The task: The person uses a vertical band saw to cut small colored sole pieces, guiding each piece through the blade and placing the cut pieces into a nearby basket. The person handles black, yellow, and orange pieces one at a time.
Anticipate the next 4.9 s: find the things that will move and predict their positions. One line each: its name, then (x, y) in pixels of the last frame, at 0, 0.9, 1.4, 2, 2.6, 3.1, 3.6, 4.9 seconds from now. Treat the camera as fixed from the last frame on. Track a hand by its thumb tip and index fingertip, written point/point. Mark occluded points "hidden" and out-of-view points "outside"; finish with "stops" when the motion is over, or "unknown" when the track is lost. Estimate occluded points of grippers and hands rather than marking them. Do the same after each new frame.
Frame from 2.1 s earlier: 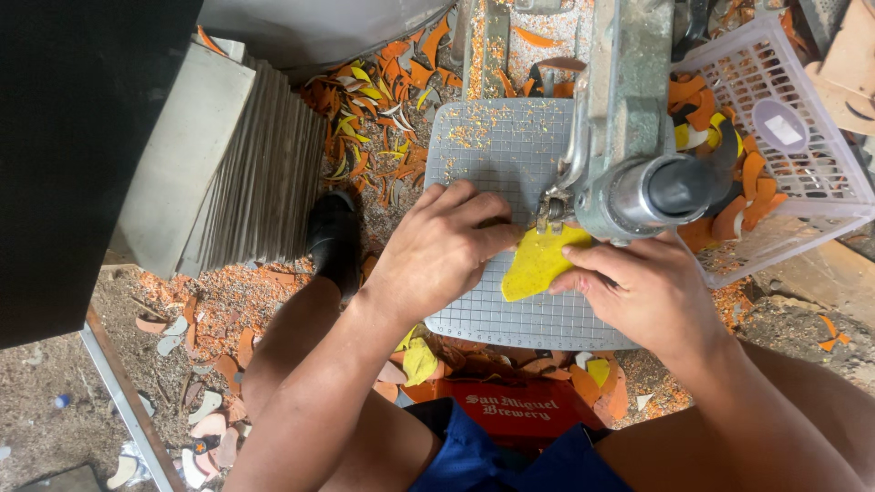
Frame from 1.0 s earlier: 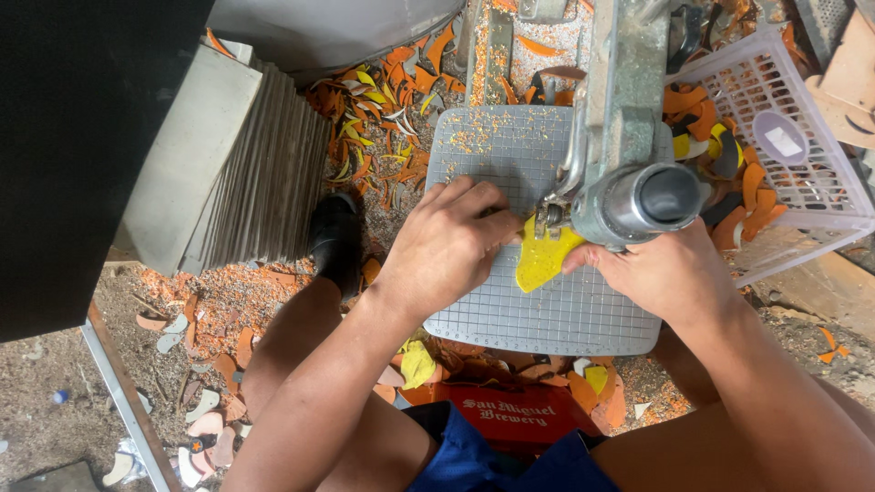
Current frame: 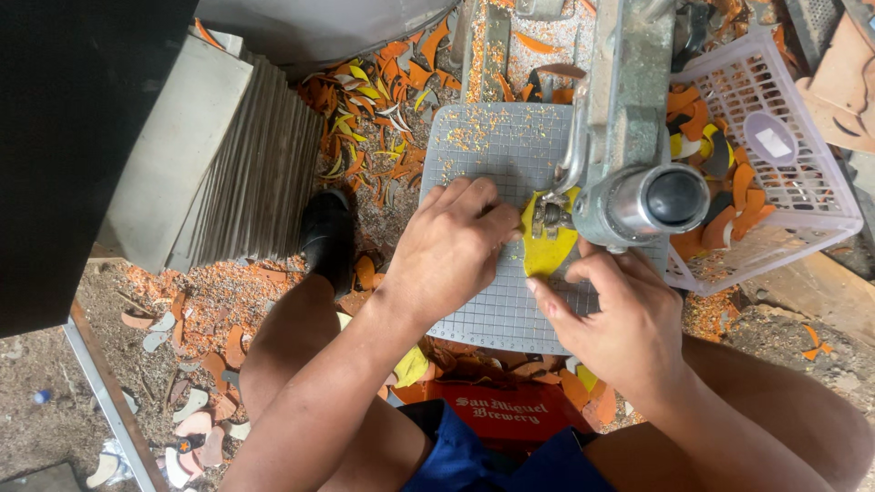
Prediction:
yellow sole piece: (548, 235) (539, 216) (537, 201) (531, 188) (524, 174) (558, 155) hidden hidden
left hand: (505, 241)/(509, 227) (498, 240)/(501, 226) (497, 239)/(506, 221) (505, 228)/(505, 221) (505, 223)/(498, 220) (404, 127)/(392, 100) (450, 185)/(435, 160) (439, 209)/(428, 171)
right hand: (535, 286)/(575, 276) (549, 275)/(579, 240) (559, 256)/(575, 222) (573, 237)/(578, 221) (576, 228)/(573, 217) (595, 204)/(605, 180) (753, 191)/(777, 174) (441, 326)/(426, 284)

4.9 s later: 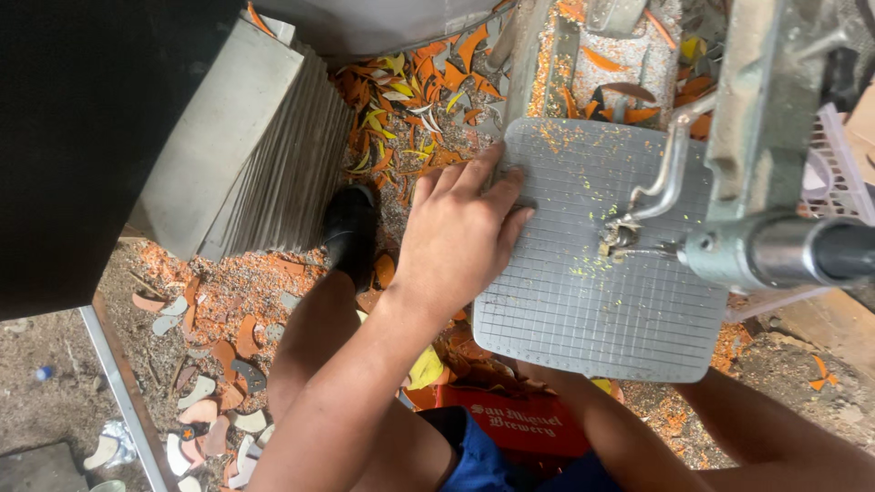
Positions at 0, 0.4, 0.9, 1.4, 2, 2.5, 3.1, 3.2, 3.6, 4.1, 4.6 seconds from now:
orange sole piece: hidden (836, 290) (629, 302) (628, 302) (688, 320) (645, 322) (629, 300) (628, 297) (622, 292) (620, 289) (622, 282)
left hand: (524, 220)/(516, 180) (540, 244)/(529, 220) (575, 327)/(577, 288) (588, 344)/(592, 304) (593, 338)/(604, 316) (593, 372)/(603, 324) (607, 348)/(601, 318) (607, 342)/(601, 312) (597, 333)/(591, 306) (604, 331)/(587, 317) (608, 323)/(596, 305)
right hand: (493, 337)/(482, 292) (813, 327)/(819, 300) (646, 353)/(665, 306) (607, 348)/(663, 264) (672, 344)/(716, 307) (675, 354)/(679, 314) (652, 323)/(646, 294) (650, 319)/(644, 294) (639, 315)/(638, 291) (643, 306)/(639, 286) (648, 298)/(640, 277)

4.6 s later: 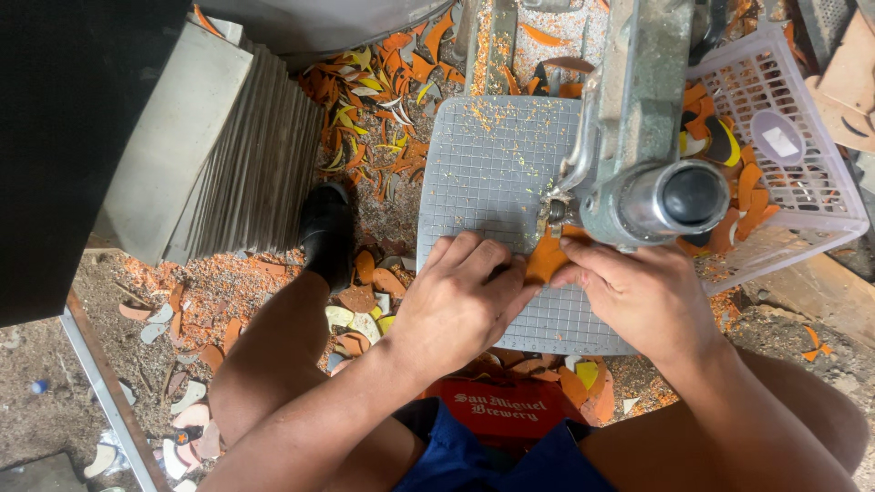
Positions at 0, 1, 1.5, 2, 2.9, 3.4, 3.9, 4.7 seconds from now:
orange sole piece: (550, 253) (561, 239) (561, 227) (556, 224) (553, 211) (550, 193) (541, 158) (571, 208)
left hand: (533, 295)/(521, 277) (563, 275)/(542, 268) (567, 262)/(542, 258) (522, 315)/(525, 200) (536, 305)/(527, 186) (536, 300)/(525, 189) (538, 291)/(531, 183) (523, 289)/(540, 193)
right hand: (581, 267)/(569, 247) (583, 234)/(592, 219) (592, 224)/(591, 212) (543, 280)/(593, 218) (548, 264)/(579, 217) (558, 256)/(582, 217) (570, 229)/(581, 190) (587, 269)/(590, 201)

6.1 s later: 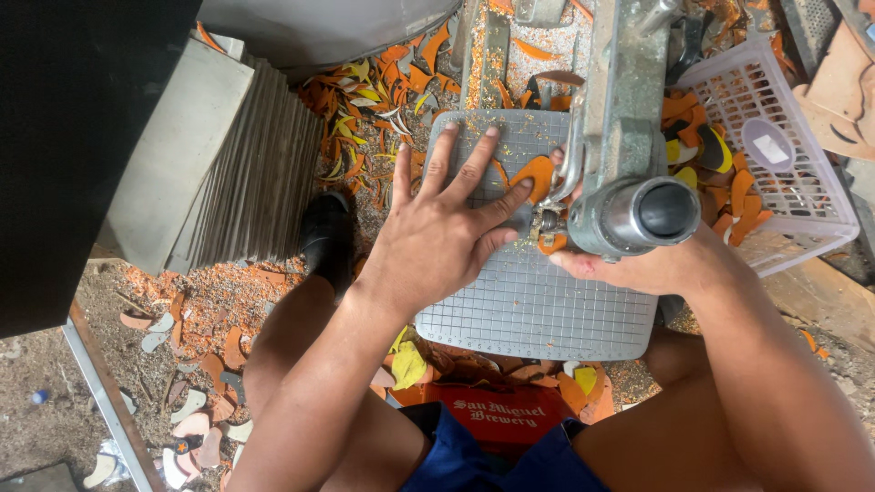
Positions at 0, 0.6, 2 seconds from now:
orange sole piece: (541, 195) (533, 175) (560, 231)
left hand: (517, 241)/(527, 190) (514, 234)/(524, 184) (482, 213)/(479, 167)
right hand: (560, 264)/(574, 202) (566, 242)/(551, 165) (570, 245)/(580, 216)

